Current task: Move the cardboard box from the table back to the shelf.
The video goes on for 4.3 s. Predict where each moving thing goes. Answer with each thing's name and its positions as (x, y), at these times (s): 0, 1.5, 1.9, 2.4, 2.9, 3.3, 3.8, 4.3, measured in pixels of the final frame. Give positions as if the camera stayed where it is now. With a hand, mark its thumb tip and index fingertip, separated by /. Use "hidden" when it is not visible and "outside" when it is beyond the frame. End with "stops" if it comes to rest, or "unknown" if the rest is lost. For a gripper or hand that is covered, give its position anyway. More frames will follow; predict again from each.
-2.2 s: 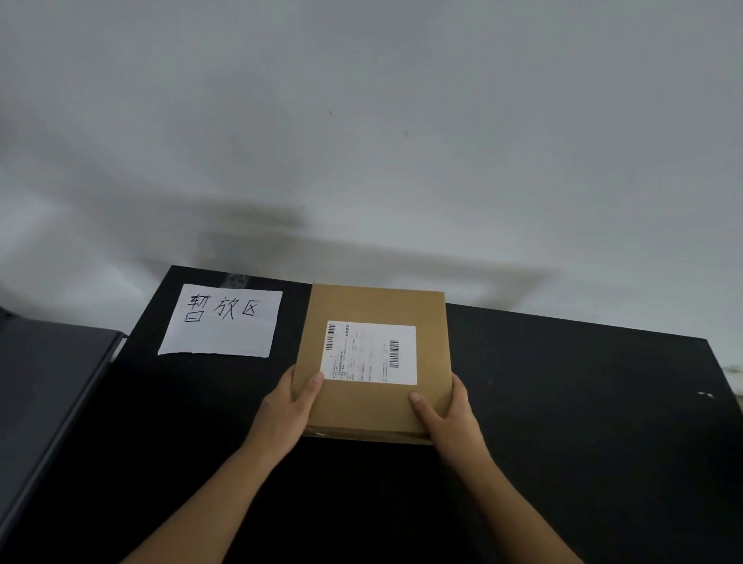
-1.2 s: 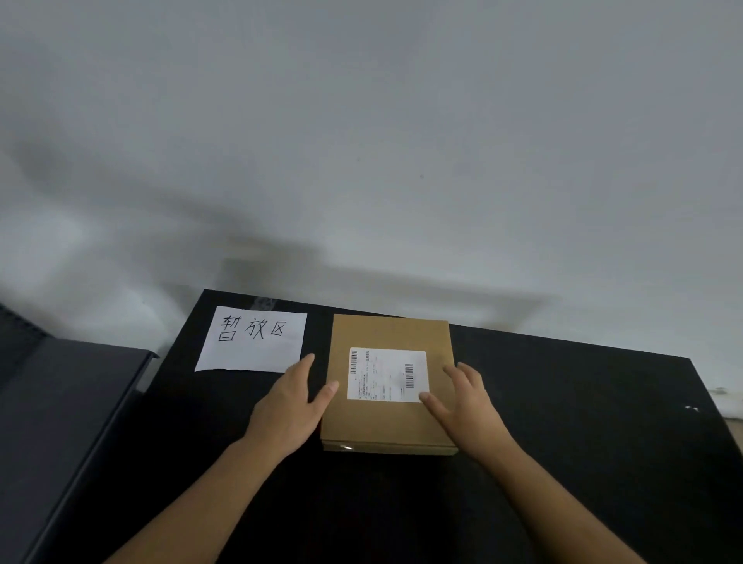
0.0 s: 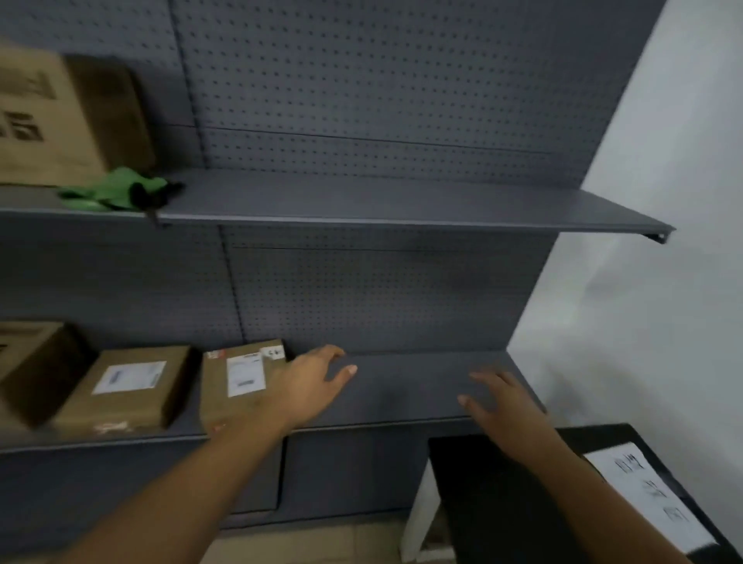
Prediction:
left hand: (354, 363)/(344, 351) outside outside unknown
right hand: (462, 399)/(469, 375) outside outside outside outside outside outside outside

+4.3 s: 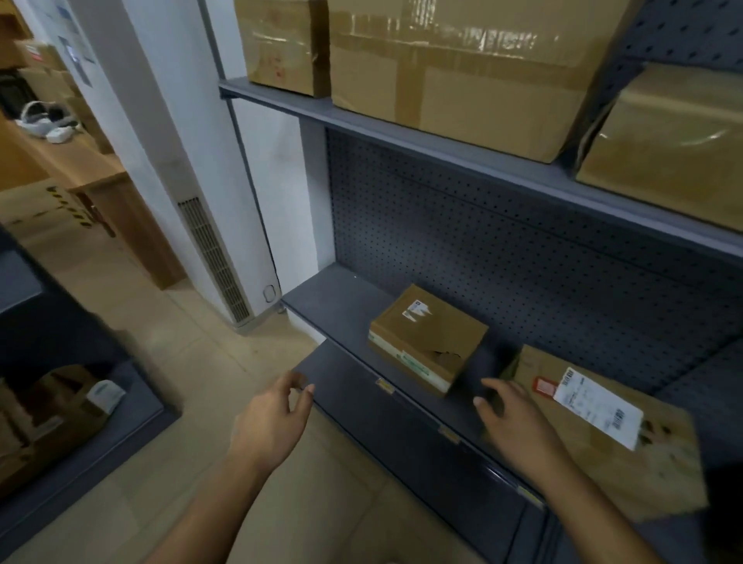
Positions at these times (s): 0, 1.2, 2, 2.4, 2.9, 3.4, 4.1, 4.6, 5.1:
cardboard box with torn label and damaged corner: (427, 335) (427, 335) (431, 335) (425, 336) (423, 325) (437, 297) (548, 373) outside hidden
left hand: (311, 381)/(308, 383) (375, 320)/(369, 315) (400, 314)/(395, 316) (395, 318)/(392, 319) (388, 305)/(381, 307) (393, 275)/(391, 274) (490, 323)/(489, 322) outside/(728, 542) unknown
right hand: (478, 396)/(481, 377) (452, 357)/(477, 352) (447, 343)/(459, 350) (443, 343)/(456, 349) (448, 339)/(469, 341) (466, 318)/(491, 318) (590, 427)/(645, 441) outside unknown

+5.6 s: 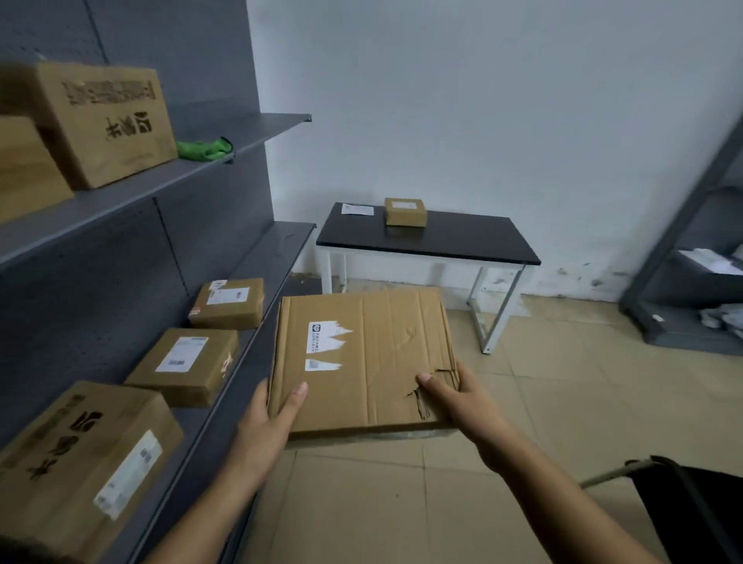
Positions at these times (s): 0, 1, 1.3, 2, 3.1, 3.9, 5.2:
cardboard box with torn label and damaged corner: (366, 364) (431, 260) (431, 246) (423, 212) (425, 194) (414, 214) (415, 224)
left hand: (304, 379)/(286, 367) (402, 247)/(384, 253) (406, 237)/(393, 238) (400, 193)/(387, 206) (409, 183)/(400, 189) (399, 200)/(392, 207) (389, 195)/(384, 199)
right hand: (417, 372)/(426, 353) (468, 259)/(473, 252) (465, 244)/(471, 239) (446, 206)/(453, 207) (444, 185)/(449, 186) (427, 203)/(434, 208) (427, 200)/(431, 199)

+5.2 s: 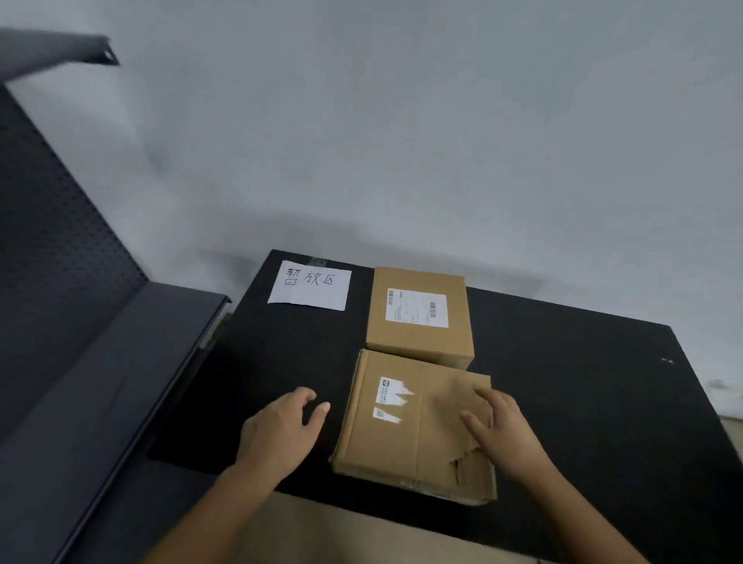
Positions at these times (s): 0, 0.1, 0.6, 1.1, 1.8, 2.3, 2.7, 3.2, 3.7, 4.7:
left hand: (326, 396)/(315, 385) (308, 392)/(298, 381) (125, 426)/(123, 427) outside unknown
right hand: (461, 411)/(473, 383) (443, 397)/(453, 371) (301, 377)/(304, 348) outside/(29, 542) unknown

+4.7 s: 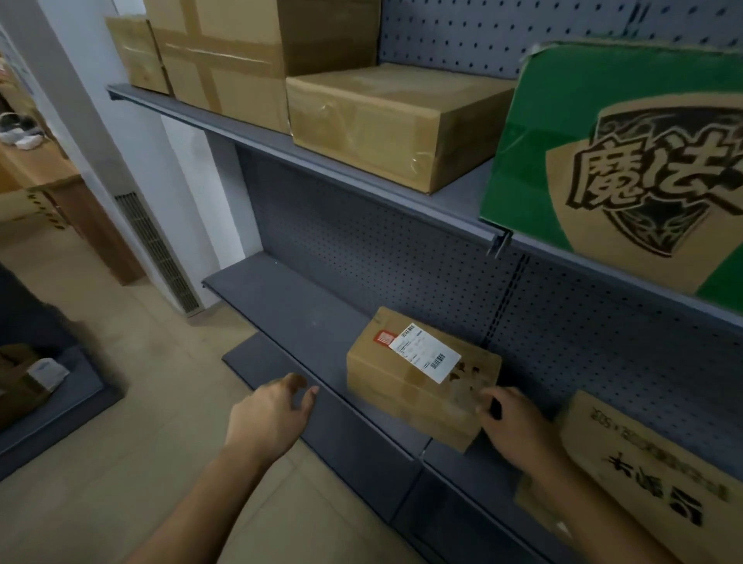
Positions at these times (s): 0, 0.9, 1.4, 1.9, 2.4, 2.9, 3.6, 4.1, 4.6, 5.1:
cardboard box with red sticker and shipping label: (423, 374) (423, 374) (427, 375) (430, 375) (429, 382) (455, 368) (502, 362) (606, 435) outside hidden
left hand: (316, 381)/(308, 381) (362, 328)/(351, 328) (376, 338)/(364, 341) (381, 338)/(371, 344) (374, 338)/(369, 346) (392, 323)/(384, 329) (431, 300)/(427, 303) (516, 350)/(514, 343) outside unknown
right hand: (479, 407)/(480, 392) (477, 386)/(493, 375) (464, 386)/(489, 387) (456, 382)/(477, 397) (458, 394)/(481, 410) (498, 390)/(521, 402) (547, 400)/(575, 425) (704, 549)/outside unknown

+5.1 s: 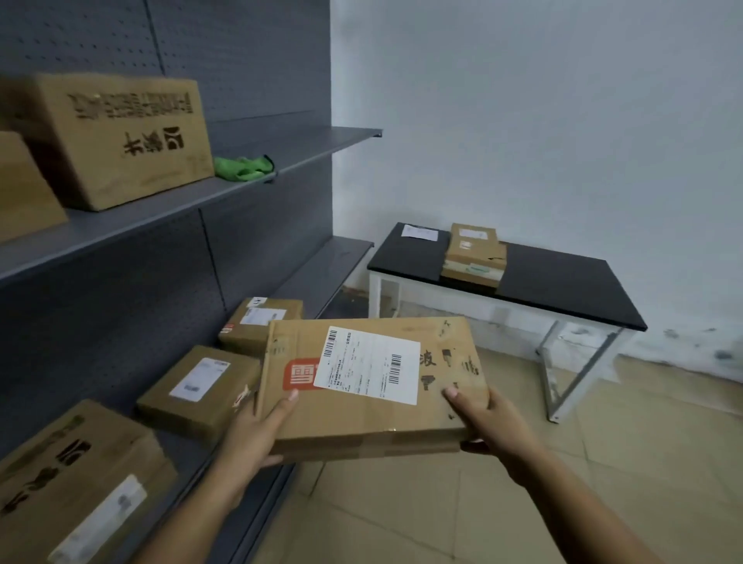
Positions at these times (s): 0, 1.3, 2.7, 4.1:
cardboard box with red sticker and shipping label: (373, 381) (563, 284) (598, 225) (570, 222)
left hand: (296, 395)/(287, 385) (513, 273)/(501, 274) (565, 217)/(553, 221) (550, 217)/(538, 221)
right hand: (446, 387)/(453, 386) (620, 303)/(629, 309) (638, 230)/(641, 238) (597, 225)/(597, 231)

